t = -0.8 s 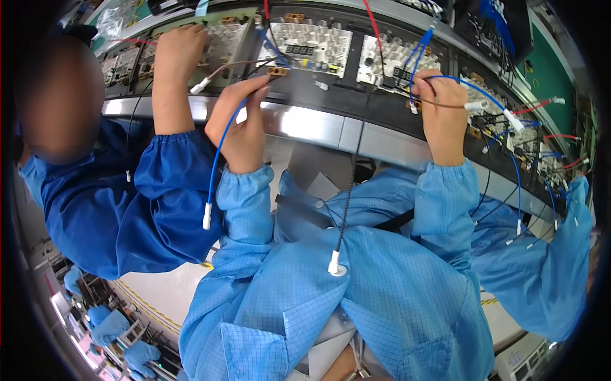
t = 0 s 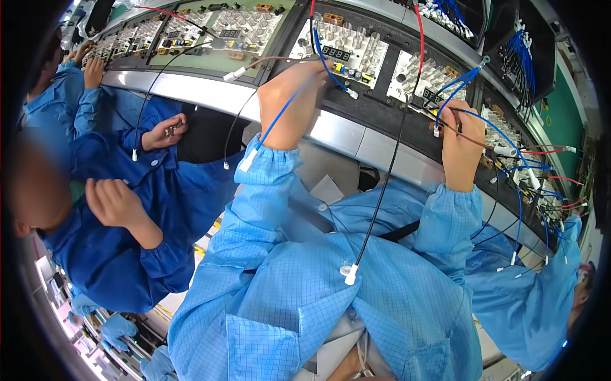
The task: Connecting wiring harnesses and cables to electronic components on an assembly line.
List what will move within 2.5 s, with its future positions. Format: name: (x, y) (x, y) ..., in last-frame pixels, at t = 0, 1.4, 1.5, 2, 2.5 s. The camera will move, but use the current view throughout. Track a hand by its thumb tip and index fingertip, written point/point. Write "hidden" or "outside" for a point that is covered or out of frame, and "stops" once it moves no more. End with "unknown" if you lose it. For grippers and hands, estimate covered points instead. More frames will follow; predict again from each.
blue wire with white connector: (277, 117) (301, 112) (298, 110) (345, 89) (345, 89)
blue wire with white connector: (492, 127) (484, 159) (483, 156) (443, 146) (443, 146)
left hand: (322, 80)/(325, 67) (333, 81)/(338, 72) (334, 83)/(338, 74) (319, 118)/(329, 101) (294, 122)/(294, 107)
right hand: (445, 108)/(445, 109) (439, 123)/(441, 116) (436, 123)/(438, 115) (439, 133)/(448, 113) (445, 151)/(449, 135)

